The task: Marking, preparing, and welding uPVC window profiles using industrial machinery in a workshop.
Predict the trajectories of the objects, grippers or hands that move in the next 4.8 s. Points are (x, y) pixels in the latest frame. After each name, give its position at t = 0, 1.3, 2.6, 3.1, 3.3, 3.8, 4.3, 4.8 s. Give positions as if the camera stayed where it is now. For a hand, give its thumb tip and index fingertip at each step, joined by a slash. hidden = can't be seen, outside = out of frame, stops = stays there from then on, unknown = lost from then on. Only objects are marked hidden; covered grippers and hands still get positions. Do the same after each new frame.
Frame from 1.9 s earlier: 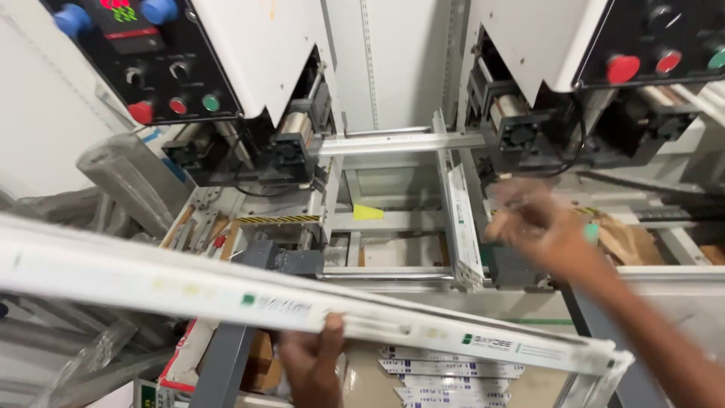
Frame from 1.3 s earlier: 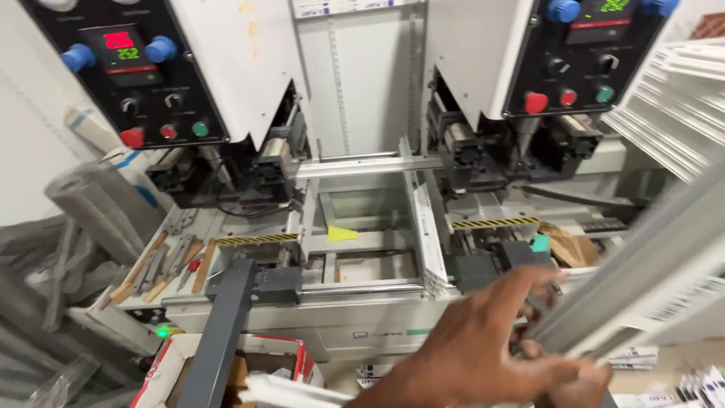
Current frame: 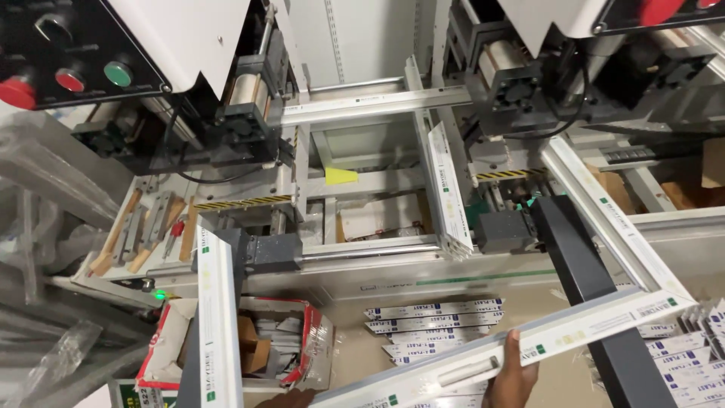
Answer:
white three-sided uPVC window frame: (487, 363) (377, 213) (389, 206) (394, 208) (391, 207) (394, 202) (385, 209) (380, 216)
left hand: outside/(310, 386) (283, 236)/(283, 217) (487, 211)/(479, 197) stops
right hand: (513, 334)/(517, 328) (412, 216)/(430, 218) (573, 140)/(583, 137) (677, 51)/outside (686, 46)/outside (532, 177)/(540, 185) (526, 177)/(533, 183) (527, 183)/(529, 183)

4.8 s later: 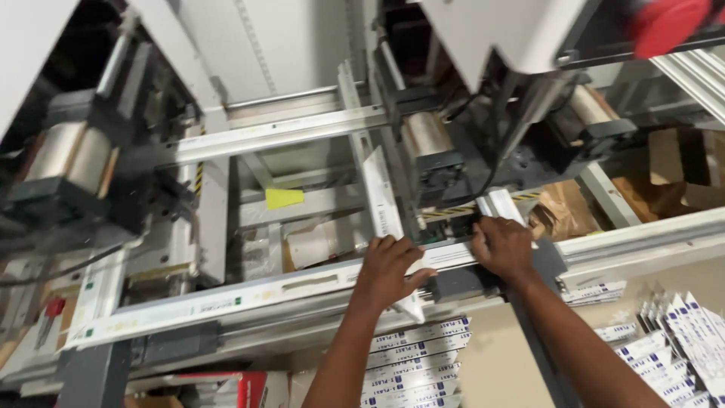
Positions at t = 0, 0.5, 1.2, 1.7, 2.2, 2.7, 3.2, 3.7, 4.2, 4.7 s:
white three-sided uPVC window frame: (300, 289) (345, 263) (325, 271) (314, 272) (317, 273) stops
left hand: (430, 276)/(420, 257) (159, 367)/(120, 324) (141, 375)/(104, 330) (131, 375)/(95, 334) (138, 378)/(98, 336) (136, 383)/(99, 338) (136, 385)/(98, 339) (133, 385)/(97, 339) (128, 384)/(93, 339) (118, 369)/(107, 359)
right hand: (479, 231)/(481, 230) (390, 275)/(399, 280) (174, 370)/(182, 354) outside outside outside outside outside (85, 303)/(8, 270) (95, 339)/(65, 321)

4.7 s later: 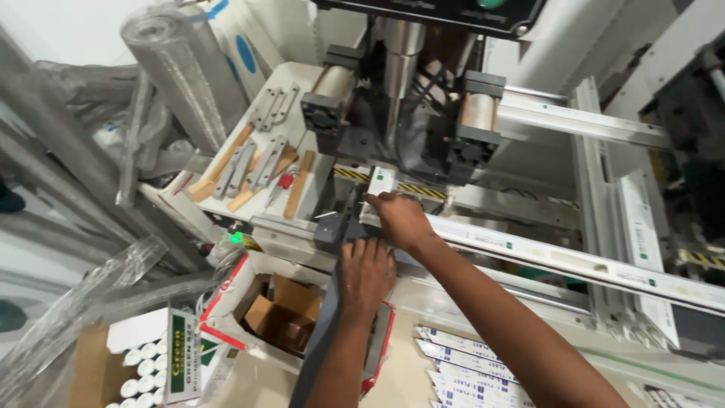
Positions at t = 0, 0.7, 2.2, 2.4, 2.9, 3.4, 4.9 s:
left hand: (392, 254)/(381, 242) (387, 259)/(384, 243) (653, 270)/(646, 252) (672, 268)/(652, 239) (657, 266)/(632, 243) (659, 268)/(632, 245) (621, 267)/(601, 249)
right hand: (383, 222)/(367, 197) (320, 241)/(314, 232) outside outside outside outside outside

